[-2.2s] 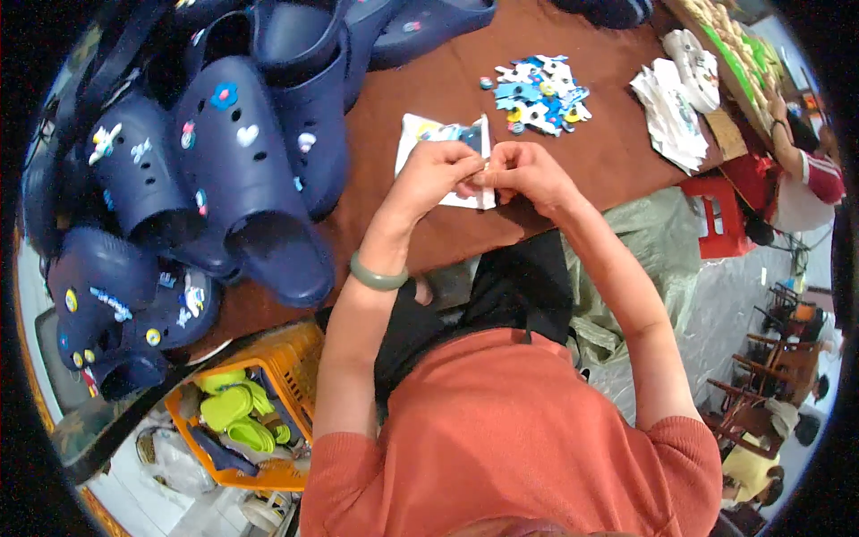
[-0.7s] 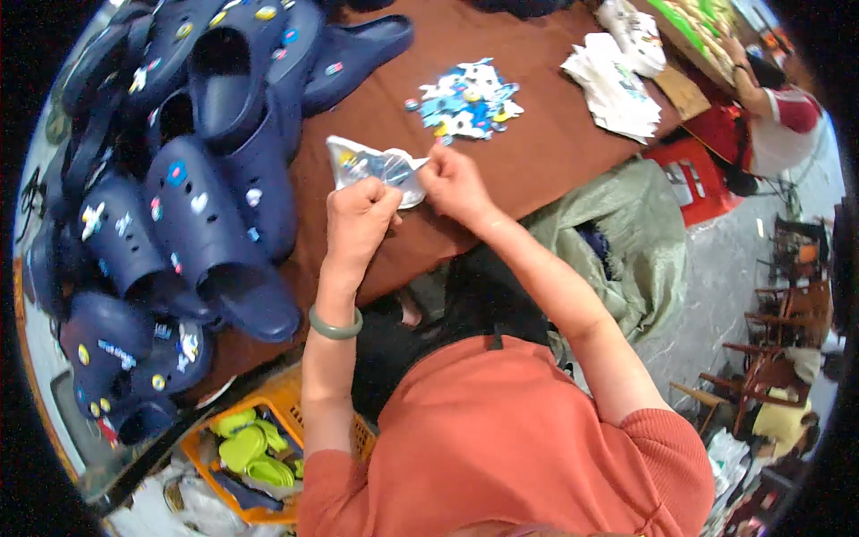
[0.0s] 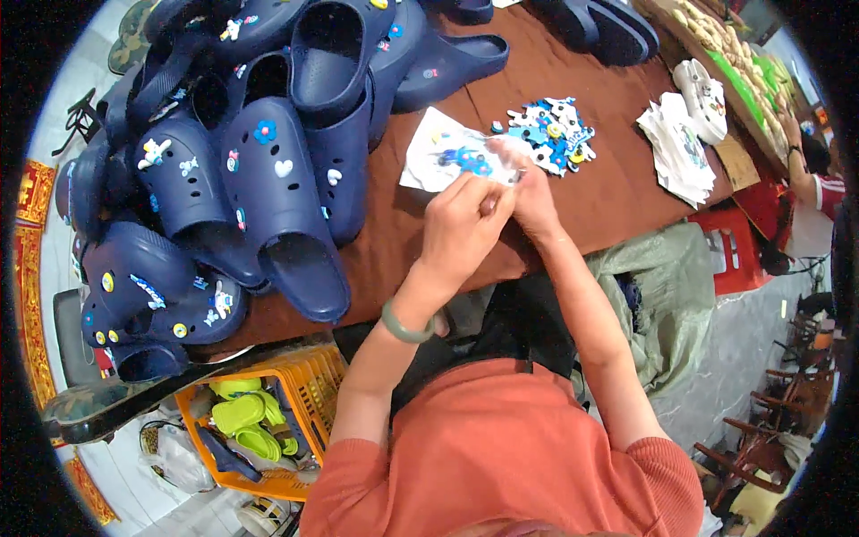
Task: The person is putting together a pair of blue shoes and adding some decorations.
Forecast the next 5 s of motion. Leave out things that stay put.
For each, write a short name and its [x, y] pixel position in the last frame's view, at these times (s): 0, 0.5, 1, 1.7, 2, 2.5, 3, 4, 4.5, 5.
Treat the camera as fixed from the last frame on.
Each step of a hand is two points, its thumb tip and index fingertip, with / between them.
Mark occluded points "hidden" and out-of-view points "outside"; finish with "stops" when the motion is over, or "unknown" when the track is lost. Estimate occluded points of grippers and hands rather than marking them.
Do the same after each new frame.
white charm packet with clear front: [454, 154] [487, 114] [512, 104] [474, 113] [469, 109] [457, 120] [471, 113] [470, 102] [437, 88] [447, 88]
left hand: [513, 195]/[496, 195] [491, 85]/[446, 45] [514, 82]/[507, 50] [435, 80]/[443, 59] [434, 78]/[432, 56] [439, 94]/[431, 74] [450, 86]/[466, 80] [446, 82]/[470, 73] [397, 79]/[416, 63] [406, 79]/[427, 63]
right hand: [481, 185]/[488, 148] [505, 155]/[499, 113] [521, 127]/[514, 102] [507, 127]/[502, 117] [502, 132]/[502, 100] [471, 147]/[464, 120] [481, 141]/[481, 112] [485, 134]/[489, 107] [508, 140]/[505, 130] [496, 134]/[495, 111]

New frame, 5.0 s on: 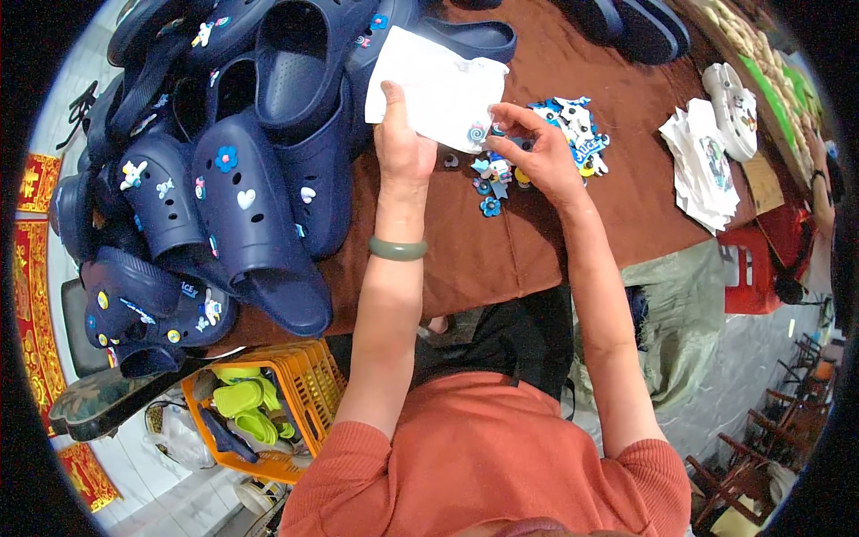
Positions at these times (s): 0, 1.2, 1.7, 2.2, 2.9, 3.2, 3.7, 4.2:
white charm packet with clear front: [436, 89] [514, 94] [651, 62] [695, 131] hidden hidden hidden hidden
stack of empty white packets: [699, 165] [699, 165] [699, 165] [699, 165] [691, 153] [683, 149] [675, 150] [678, 144]
packet of multicolored charms: [713, 160] [713, 160] [720, 159] [711, 155] [700, 151] [686, 147] [679, 158] [691, 160]
left hand: [386, 81]/[414, 60] [493, 113]/[489, 89] [638, 67]/[642, 68] [688, 133]/[691, 133] [676, 163]/[660, 131] [691, 155]/[683, 142] [667, 173]/[636, 120] [679, 183]/[640, 113]
right hand: [491, 142]/[493, 114] [564, 114]/[553, 121] [707, 159]/[723, 146] [727, 166]/[720, 159] [697, 160]/[715, 157] [691, 159]/[698, 157] [681, 170]/[695, 167] [694, 166]/[698, 166]

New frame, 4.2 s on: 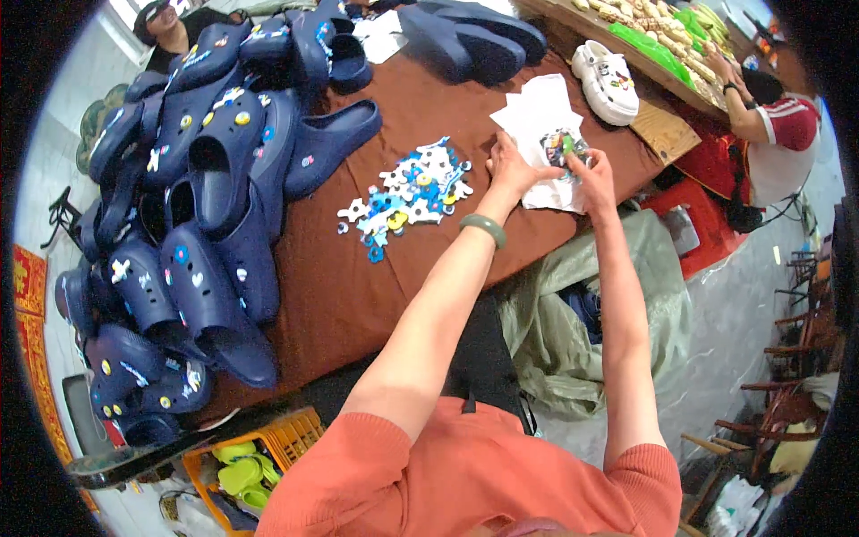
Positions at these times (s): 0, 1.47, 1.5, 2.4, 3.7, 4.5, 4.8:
stack of empty white packets: [544, 141] [528, 129] [528, 126] [504, 149] outside outside outside
packet of multicolored charms: [564, 149] [589, 119] stops
white plastic bag: outside outside outside outside outside [436, 0] outside
left hand: [559, 176]/[505, 130] [539, 181]/[509, 143] [538, 180]/[509, 144] [492, 154]/[495, 158] [444, 13]/[448, 13] [468, 11]/[474, 6] [472, 14]/[465, 3]
right hand: [571, 153]/[578, 151] [547, 138]/[554, 137] [547, 135]/[553, 134] [542, 197]/[545, 193] [465, 10]/[469, 14] outside outside

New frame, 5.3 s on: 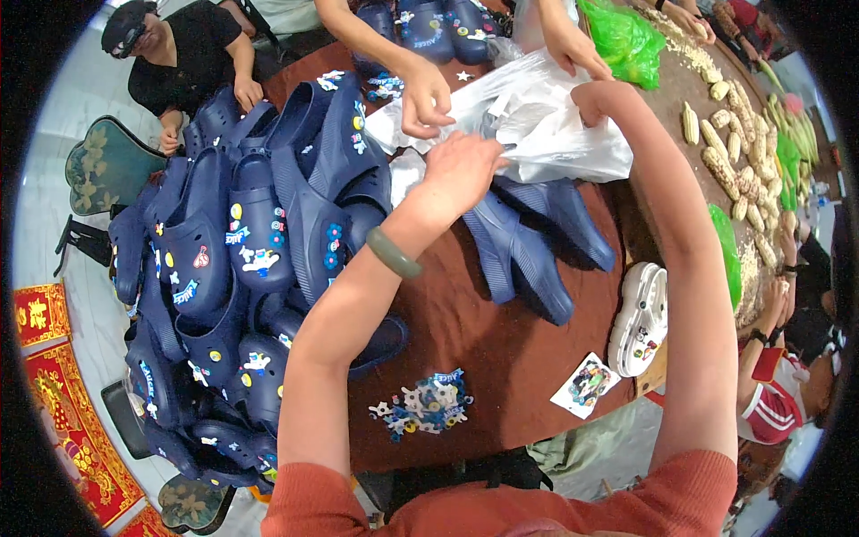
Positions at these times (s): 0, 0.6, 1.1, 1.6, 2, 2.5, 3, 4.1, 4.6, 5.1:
packet of multicolored charms: [585, 385] [585, 385] [585, 385] [585, 385] [587, 384] [587, 344] stops
pile of blue and white shoe charms: [425, 404] [425, 404] [425, 404] [425, 404] [425, 404] [425, 404] [425, 404] [425, 404] [425, 404] [466, 384]
white plastic bag: [548, 138] [569, 121] [573, 115] hidden hidden hidden hidden [567, 134] stops
white decorated clog: [639, 318] [639, 318] [639, 318] [639, 318] [639, 318] [639, 318] [639, 318] [646, 290] [646, 329] [646, 329]
left hand: [500, 168]/[485, 162] [546, 75]/[545, 65] [491, 121]/[486, 101] [427, 472]/[430, 462] [407, 467]/[418, 455] [404, 462]/[420, 455] [394, 464]/[411, 456] [404, 457]/[414, 447] [409, 435]/[364, 417] [478, 395]/[446, 373]
right hand: [585, 116]/[586, 115] [567, 107]/[545, 80] [604, 88]/[612, 77] [525, 428]/[527, 407] [565, 382]/[603, 370] [585, 343]/[599, 328] [552, 366]/[555, 364] [624, 314]/[665, 312] [482, 393]/[499, 371] [469, 374]/[477, 356]

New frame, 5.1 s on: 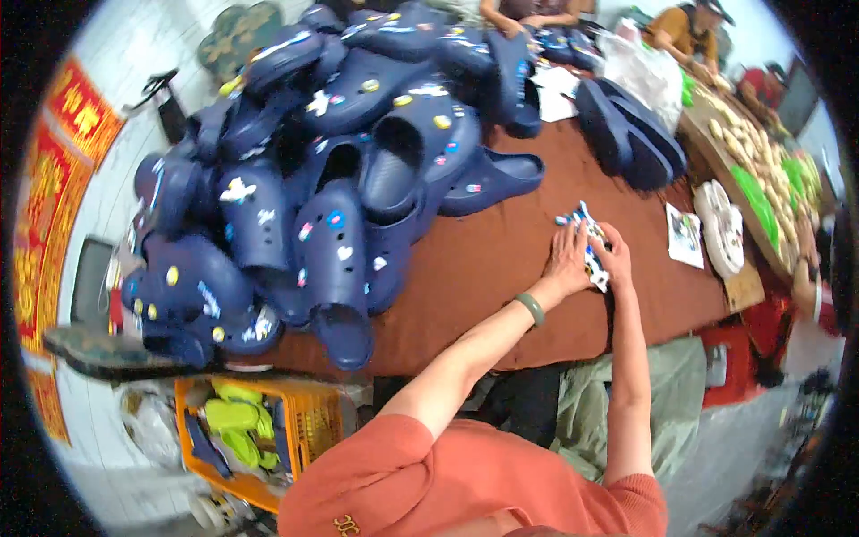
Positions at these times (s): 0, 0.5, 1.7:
left hand: [598, 273]/[577, 217] [571, 237]/[560, 212] [569, 256]/[572, 231]
right hand: [592, 239]/[597, 227] [628, 223]/[625, 225] [558, 420]/[558, 417]

